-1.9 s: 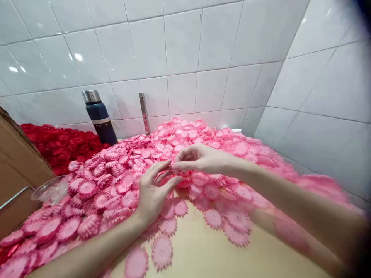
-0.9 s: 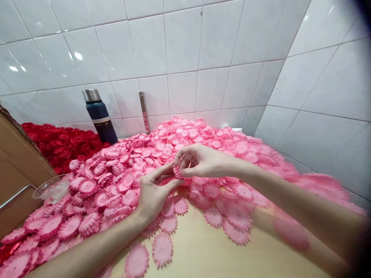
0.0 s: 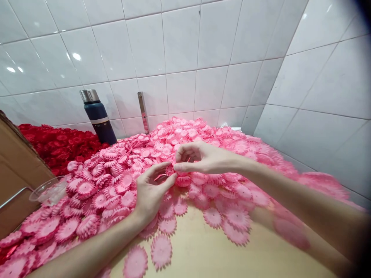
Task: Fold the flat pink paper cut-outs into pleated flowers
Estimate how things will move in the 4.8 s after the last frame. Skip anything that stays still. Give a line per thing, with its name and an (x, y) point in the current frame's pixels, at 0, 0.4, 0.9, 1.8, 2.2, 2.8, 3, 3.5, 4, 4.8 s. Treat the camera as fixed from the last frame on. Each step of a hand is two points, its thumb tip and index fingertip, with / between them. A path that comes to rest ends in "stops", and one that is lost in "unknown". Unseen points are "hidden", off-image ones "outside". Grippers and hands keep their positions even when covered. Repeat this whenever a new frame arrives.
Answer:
stack of pink paper flower cut-outs: (172, 169) (174, 168) (169, 171) (165, 181) (164, 180) (152, 173) (153, 175) (160, 177) (161, 179) (178, 185)
left hand: (177, 174)/(172, 164) (182, 179)/(175, 160) (178, 175)/(175, 166) (181, 176)/(181, 181) (178, 174)/(180, 179) (165, 167)/(163, 164) (168, 169)/(164, 168) (174, 172)/(172, 173) (178, 174)/(176, 173) (222, 201)/(218, 206)
right hand: (180, 173)/(180, 168) (177, 174)/(178, 166) (205, 139)/(208, 135) (180, 177)/(178, 170) (179, 177)/(176, 169) (210, 165)/(205, 175) (194, 179)/(184, 187) (184, 185)/(171, 175) (206, 173)/(196, 172) (234, 204)/(231, 195)

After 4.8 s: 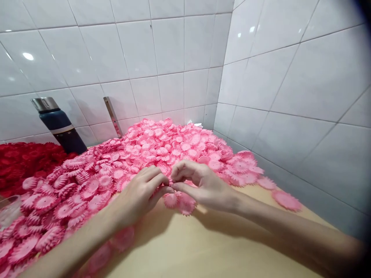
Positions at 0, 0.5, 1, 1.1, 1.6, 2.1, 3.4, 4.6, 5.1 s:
stack of pink paper flower cut-outs: (136, 181) (146, 183) (149, 196) (149, 196) (154, 193) (151, 204) (153, 208) (147, 202) (147, 203)
left hand: (169, 186)/(168, 191) (164, 178)/(164, 183) (165, 192)/(167, 197) (165, 193)/(167, 198) (170, 189)/(171, 195) (168, 199)/(171, 201) (172, 201)/(170, 211) (166, 197)/(166, 206) (165, 202)/(163, 212)
right hand: (173, 187)/(171, 180) (164, 189)/(165, 180) (170, 195)/(171, 189) (171, 198)/(170, 189) (174, 191)/(172, 189) (172, 202)/(176, 194) (173, 210)/(175, 202) (175, 191)/(179, 191) (184, 186)/(183, 189)

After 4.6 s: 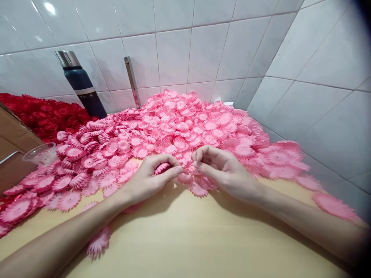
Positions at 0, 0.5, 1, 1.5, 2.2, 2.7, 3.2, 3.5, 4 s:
stack of pink paper flower cut-outs: (162, 168) (163, 168) (164, 171) (163, 172) (160, 166) (163, 168) (167, 175) stops
left hand: (183, 168)/(182, 176) (183, 172)/(178, 180) (185, 170)/(184, 176) (181, 170)/(183, 178) (178, 160)/(180, 169) (181, 162)/(184, 170) (186, 172)/(188, 179) stops
right hand: (195, 163)/(198, 164) (204, 161)/(204, 163) (207, 159)/(194, 169) (202, 158)/(203, 154) (196, 156)/(207, 153) (190, 169)/(191, 159) (191, 169)/(196, 164) (193, 172)/(196, 165) (191, 168)/(195, 164)

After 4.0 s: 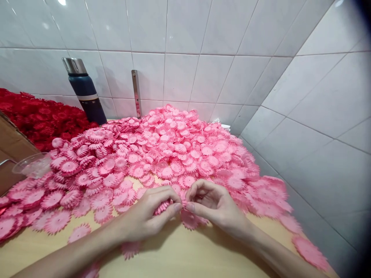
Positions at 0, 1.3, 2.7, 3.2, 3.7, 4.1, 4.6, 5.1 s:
stack of pink paper flower cut-outs: (162, 207) (163, 206) (161, 203) (149, 187) (172, 202) (173, 216) (180, 196) (180, 199)
left hand: (182, 207)/(184, 215) (183, 205)/(182, 215) (182, 202)/(182, 208) (168, 182)/(168, 187) (175, 218)/(182, 186) (188, 228)/(183, 194) (178, 204)/(183, 184) (179, 208)/(187, 188)
right hand: (187, 209)/(191, 202) (187, 211)/(191, 203) (185, 202)/(191, 202) (212, 169)/(219, 172) (180, 216)/(181, 211) (181, 221)/(181, 215) (185, 207)/(188, 199) (185, 203)/(188, 202)

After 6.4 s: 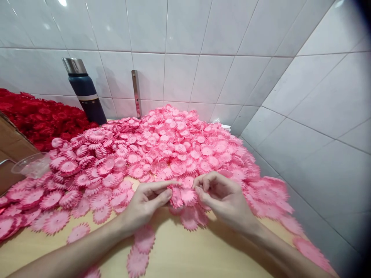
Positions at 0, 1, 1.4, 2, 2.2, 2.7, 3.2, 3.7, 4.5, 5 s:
stack of pink paper flower cut-outs: (176, 198) (182, 214) hidden hidden hidden hidden hidden hidden hidden hidden
pink serrated paper cut-out: (188, 195) (191, 200) (189, 186) (181, 198) (181, 201) (180, 200) (174, 187) (177, 189) (179, 191) (182, 204)
left hand: (174, 193)/(182, 188) (184, 222)/(188, 214) (159, 193)/(170, 196) (182, 208)/(176, 208) (183, 211)/(178, 209) (176, 197)/(178, 203) (168, 184)/(169, 190) (171, 188)/(172, 192) (175, 192)/(176, 196) (177, 199)/(179, 206)
right hand: (197, 191)/(203, 195) (191, 194)/(193, 201) (188, 195)/(190, 187) (182, 208)/(180, 197) (183, 207)/(184, 199) (186, 200)/(189, 199) (205, 178)/(198, 177) (193, 187)/(198, 178) (187, 199)/(191, 194) (192, 196)/(192, 202)

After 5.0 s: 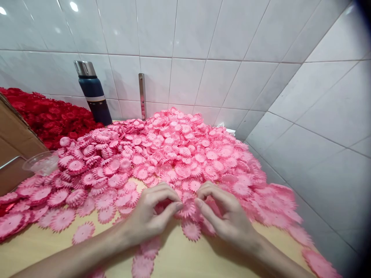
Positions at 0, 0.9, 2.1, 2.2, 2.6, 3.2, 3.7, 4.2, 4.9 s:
pink serrated paper cut-out: (187, 207) (188, 204) (187, 215) (187, 214) (186, 211) (186, 210) (185, 209) (186, 214) hidden
left hand: (182, 203)/(185, 209) (186, 206)/(189, 213) (186, 209)/(188, 217) (186, 208)/(188, 217) (184, 206)/(187, 214) (186, 206)/(187, 213) (183, 203)/(184, 212) (185, 207)/(186, 214) (164, 182)/(166, 176)
right hand: (198, 200)/(198, 206) (193, 209)/(190, 215) (190, 209)/(191, 219) (190, 208)/(191, 218) (192, 207)/(191, 215) (191, 208)/(190, 215) (191, 208)/(190, 216) (191, 209)/(189, 217) (212, 179)/(211, 180)

